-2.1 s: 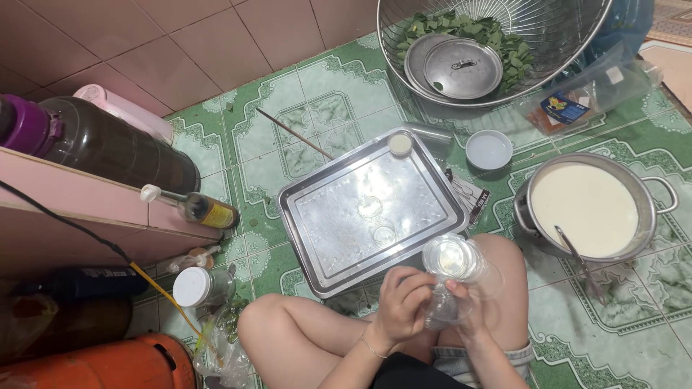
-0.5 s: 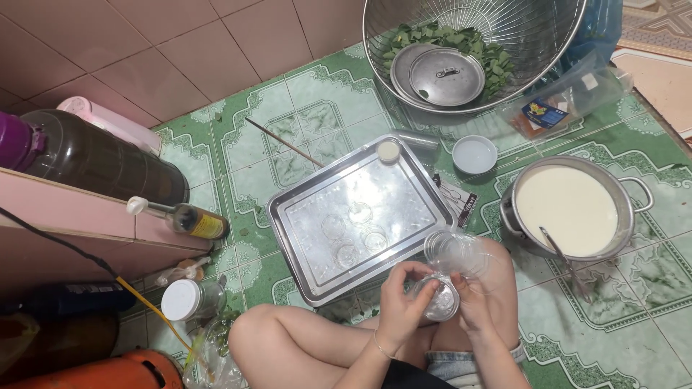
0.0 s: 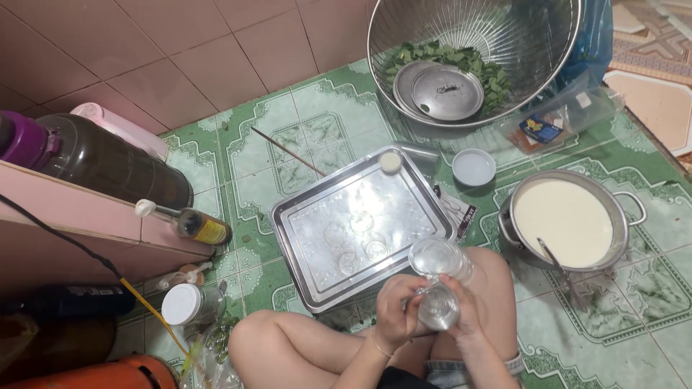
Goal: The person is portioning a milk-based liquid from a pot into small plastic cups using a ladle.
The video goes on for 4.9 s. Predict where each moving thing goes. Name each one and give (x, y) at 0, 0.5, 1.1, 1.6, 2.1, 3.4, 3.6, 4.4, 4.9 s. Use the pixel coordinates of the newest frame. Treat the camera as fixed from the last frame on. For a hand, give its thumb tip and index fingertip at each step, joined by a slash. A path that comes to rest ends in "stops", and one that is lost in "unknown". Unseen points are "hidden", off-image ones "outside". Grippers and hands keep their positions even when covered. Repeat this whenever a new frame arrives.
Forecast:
metal ladle with brown handle: (556, 265) (556, 265) (556, 265) (556, 265) (556, 265) (531, 254) (530, 242) (523, 226) (518, 226)
stack of clear plastic cups: (439, 286) (449, 271) (483, 313) (562, 335) (600, 360) stops
small clear cup with hinged lid: (430, 303) (368, 248) (381, 216) (384, 209) (430, 227) (597, 359) (602, 344) (600, 325) (613, 317)
left hand: (419, 291)/(413, 289) (369, 229)/(369, 229) (384, 207)/(375, 194) (390, 209)/(382, 185) (437, 224)/(439, 196) (552, 280)/(534, 278) (534, 267)/(530, 264) (502, 269)/(514, 255) (501, 241)/(506, 237)
right hand: (447, 277)/(437, 275) (462, 268)/(457, 259) (505, 366)/(479, 338) (571, 364)/(577, 362) unknown

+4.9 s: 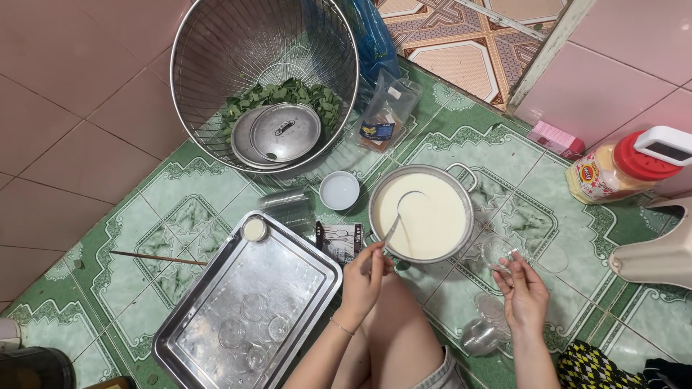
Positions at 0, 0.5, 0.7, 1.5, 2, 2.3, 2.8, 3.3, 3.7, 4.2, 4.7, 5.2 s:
metal ladle with brown handle: (390, 230) (391, 226) (389, 229) (381, 225) (389, 237) (396, 247) (380, 238) (372, 226) (385, 238) (380, 230) (377, 225) (383, 222)
small clear cup with hinged lid: (501, 256) (494, 247) (485, 242) (426, 218) (428, 216) (429, 211) (432, 213) (453, 216) (459, 221) (459, 222) (453, 222) (433, 217)
left hand: (381, 253)/(385, 244) (371, 238)/(380, 233) (365, 235)/(376, 232) (359, 244)/(369, 237) (374, 274)/(382, 261) (387, 306)/(390, 293) (339, 276)/(352, 266) (366, 260)/(369, 246) (383, 272)/(385, 259) (367, 249)/(373, 242) (350, 239)/(361, 233) (357, 243)/(368, 235)
right hand: (517, 264)/(513, 254) (503, 256)/(512, 245) (494, 249)/(503, 238) (436, 221)/(439, 216) (440, 219)/(441, 213) (442, 218)/(444, 210) (444, 219)/(446, 211) (465, 226)/(467, 218) (471, 231)/(474, 222) (470, 233)/(474, 224) (465, 232)/(468, 224) (445, 225)/(448, 217)

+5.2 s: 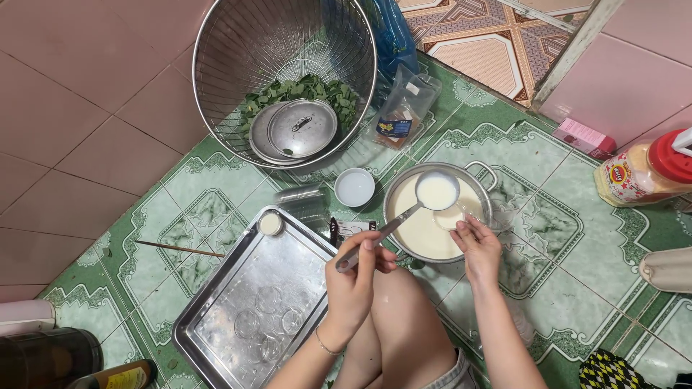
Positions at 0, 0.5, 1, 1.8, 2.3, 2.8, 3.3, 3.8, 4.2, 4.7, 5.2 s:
metal ladle with brown handle: (396, 223) (404, 229) (405, 233) (393, 228) (387, 220) (420, 246) (415, 243) stops
small clear cup with hinged lid: (449, 216) (444, 215) (443, 213) (445, 215) (455, 218) (471, 222) (453, 229) (442, 236) (442, 236) (445, 234) (412, 256)
left hand: (369, 243)/(380, 236) (385, 261)/(393, 251) (390, 270)/(398, 259) (355, 252)/(369, 244) (378, 256)/(384, 243) (410, 297)/(428, 280) (410, 228)/(422, 220) (423, 217)/(437, 217) (425, 215)/(426, 223) (404, 217)/(392, 213) (382, 216)/(395, 211)
right hand: (462, 225)/(465, 217) (457, 222)/(460, 214) (456, 221)/(459, 212) (457, 221)/(462, 212) (468, 229)/(471, 219) (488, 233)/(487, 223) (474, 237)/(471, 226) (463, 242)/(460, 230) (463, 243)/(461, 231) (466, 241)/(463, 230) (436, 255)/(430, 244)

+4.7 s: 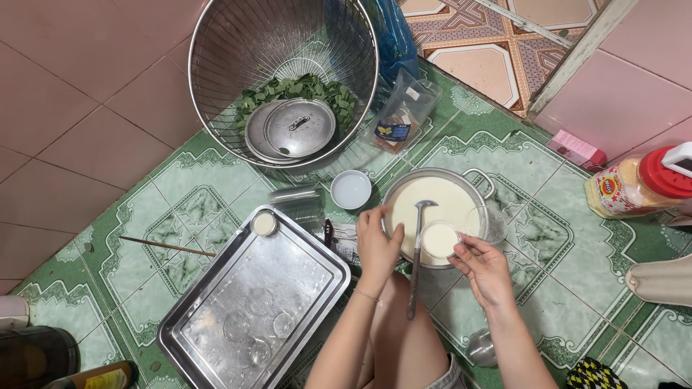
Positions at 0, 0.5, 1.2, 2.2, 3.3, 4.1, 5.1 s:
small clear cup with hinged lid: (440, 240) (407, 261) (386, 266) (388, 266) (388, 265) (388, 267) (388, 259)
left hand: (401, 221)/(390, 217) (380, 220)/(392, 215) (362, 216)/(383, 215) (372, 230)/(386, 246) (366, 264)/(370, 256) (370, 254)/(372, 257) (376, 267)/(376, 285)
right hand: (461, 248)/(458, 236) (431, 260)/(425, 249) (416, 254)/(400, 249) (411, 257)/(401, 252) (407, 259)/(400, 252) (405, 261)/(398, 254) (408, 254)/(401, 248)

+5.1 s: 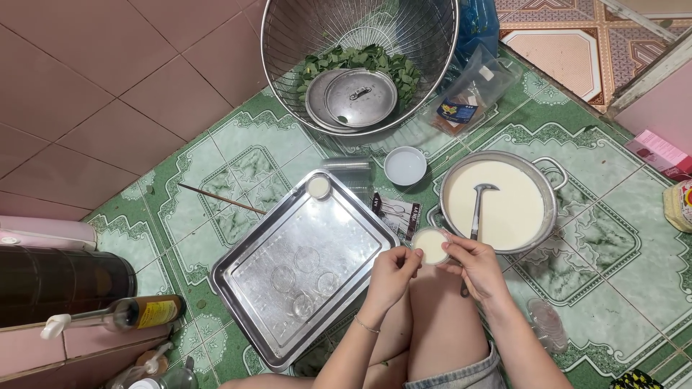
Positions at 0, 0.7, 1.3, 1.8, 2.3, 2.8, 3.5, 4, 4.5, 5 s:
small clear cup with hinged lid: (430, 246) (426, 249) (420, 247) (373, 234) (346, 225) (345, 223) (346, 225) (342, 221) stops
left hand: (419, 251)/(417, 270) (414, 232)/(408, 243) (407, 231)/(402, 243) (357, 222)/(358, 235) (331, 217)/(331, 225) (332, 216)/(331, 219) (337, 212)/(337, 212) (333, 214)/(332, 204) (337, 229)/(332, 205) (330, 220)/(332, 208)
right hand: (450, 245)/(443, 238) (443, 246)/(435, 239) (436, 243)/(429, 236) (389, 226)/(387, 223) (358, 219)/(357, 218) (357, 218)/(356, 217) (356, 220)/(355, 219) (350, 218)/(353, 209) (341, 228)/(344, 209) (344, 224)/(344, 209)

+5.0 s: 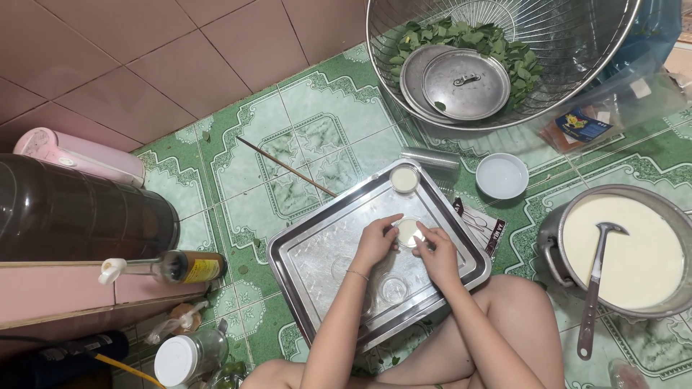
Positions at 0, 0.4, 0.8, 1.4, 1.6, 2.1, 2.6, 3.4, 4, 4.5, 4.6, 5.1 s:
small clear cup with hinged lid: (408, 232) (407, 232) (404, 230) (404, 225) (403, 225) (403, 229) (401, 227) (377, 205) (376, 203) (380, 202) (379, 201) (369, 192)
left hand: (398, 231)/(402, 217) (394, 228)/(395, 227) (394, 228)/(394, 220) (391, 227)/(389, 222) (391, 227)/(389, 224) (391, 225)/(390, 227) (388, 224)/(388, 225) (366, 206)/(368, 209) (365, 207)/(366, 208) (369, 207)/(370, 208) (367, 207)/(368, 208) (364, 244)/(358, 233)
right hand: (413, 240)/(415, 223) (419, 234)/(415, 224) (414, 236)/(413, 223) (418, 230)/(416, 228) (418, 228)/(415, 226) (416, 223)/(415, 221) (412, 221)/(413, 219) (413, 206)/(418, 203) (411, 190)/(417, 181) (416, 192)/(424, 179) (421, 198)/(430, 185) (376, 294)/(392, 261)

